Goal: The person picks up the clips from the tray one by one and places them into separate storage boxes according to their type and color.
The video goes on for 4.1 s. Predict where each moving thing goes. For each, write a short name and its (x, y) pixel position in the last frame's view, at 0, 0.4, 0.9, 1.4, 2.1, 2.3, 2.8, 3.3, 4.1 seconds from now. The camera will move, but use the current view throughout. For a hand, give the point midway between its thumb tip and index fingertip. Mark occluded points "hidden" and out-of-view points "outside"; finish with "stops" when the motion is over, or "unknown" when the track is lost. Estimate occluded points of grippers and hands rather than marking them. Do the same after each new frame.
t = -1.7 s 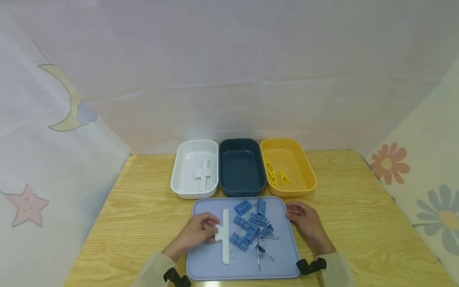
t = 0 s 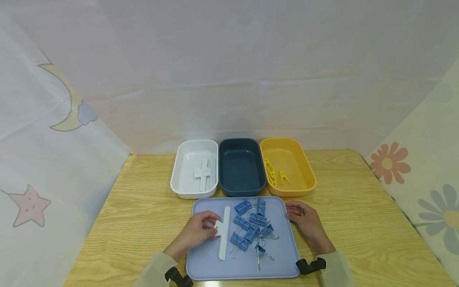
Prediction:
large white bag clip: (224, 232) (222, 230) (220, 228) (218, 225) (217, 220) (215, 218) (212, 211) (210, 205) (207, 198)
left hand: (223, 227) (221, 225) (219, 222) (216, 220) (213, 215) (212, 213) (209, 205) (207, 199) (204, 193)

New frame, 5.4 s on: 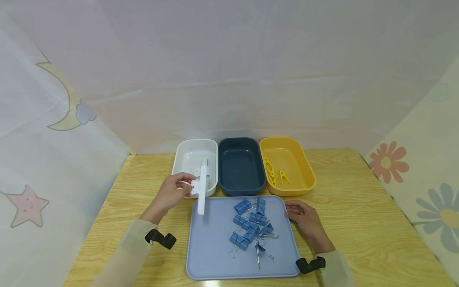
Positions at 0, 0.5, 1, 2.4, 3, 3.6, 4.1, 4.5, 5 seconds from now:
large white bag clip: (202, 189) (199, 184) (197, 181) (193, 175) (191, 172) stops
left hand: (197, 185) (195, 180) (193, 177) (190, 170) (187, 168) stops

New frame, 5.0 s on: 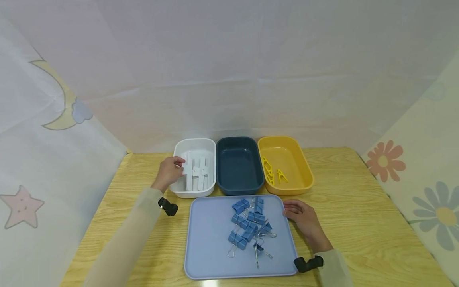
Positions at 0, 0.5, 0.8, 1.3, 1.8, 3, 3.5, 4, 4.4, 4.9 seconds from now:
left hand: (188, 166) (188, 165) (187, 165) (190, 167) (190, 167) (198, 168) (203, 170) (207, 173) (210, 175) (213, 177)

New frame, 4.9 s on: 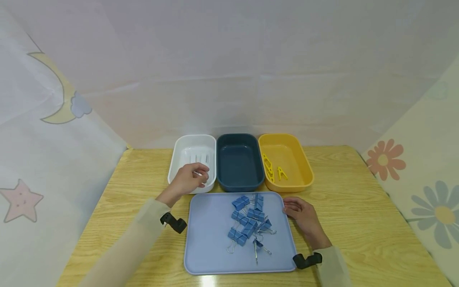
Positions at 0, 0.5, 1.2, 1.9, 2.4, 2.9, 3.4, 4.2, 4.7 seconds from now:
left hand: (213, 174) (217, 178) (223, 185) (226, 187) (231, 190) (235, 192) (240, 194) (250, 197) (256, 201)

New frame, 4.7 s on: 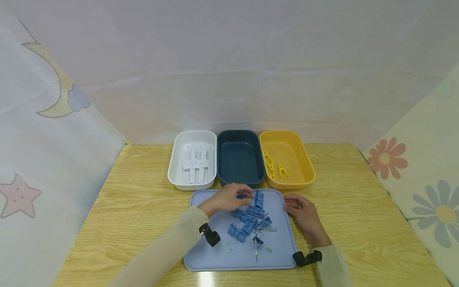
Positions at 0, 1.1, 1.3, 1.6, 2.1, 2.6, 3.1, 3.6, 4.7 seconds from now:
left hand: (257, 199) (235, 206) (241, 202) (248, 198) (253, 197) (257, 196) stops

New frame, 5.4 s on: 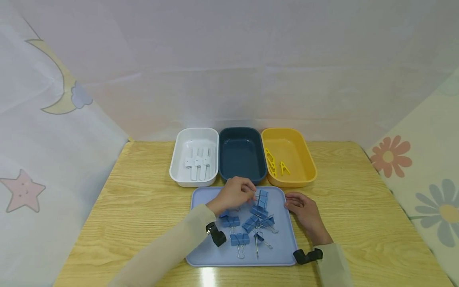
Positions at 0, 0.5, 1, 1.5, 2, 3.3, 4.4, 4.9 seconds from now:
blue binder clip: (263, 199) (263, 196) (262, 191) (261, 186) (259, 179) (255, 170) stops
left hand: (260, 194) (260, 191) (259, 186) (257, 180) (255, 175) (252, 167) stops

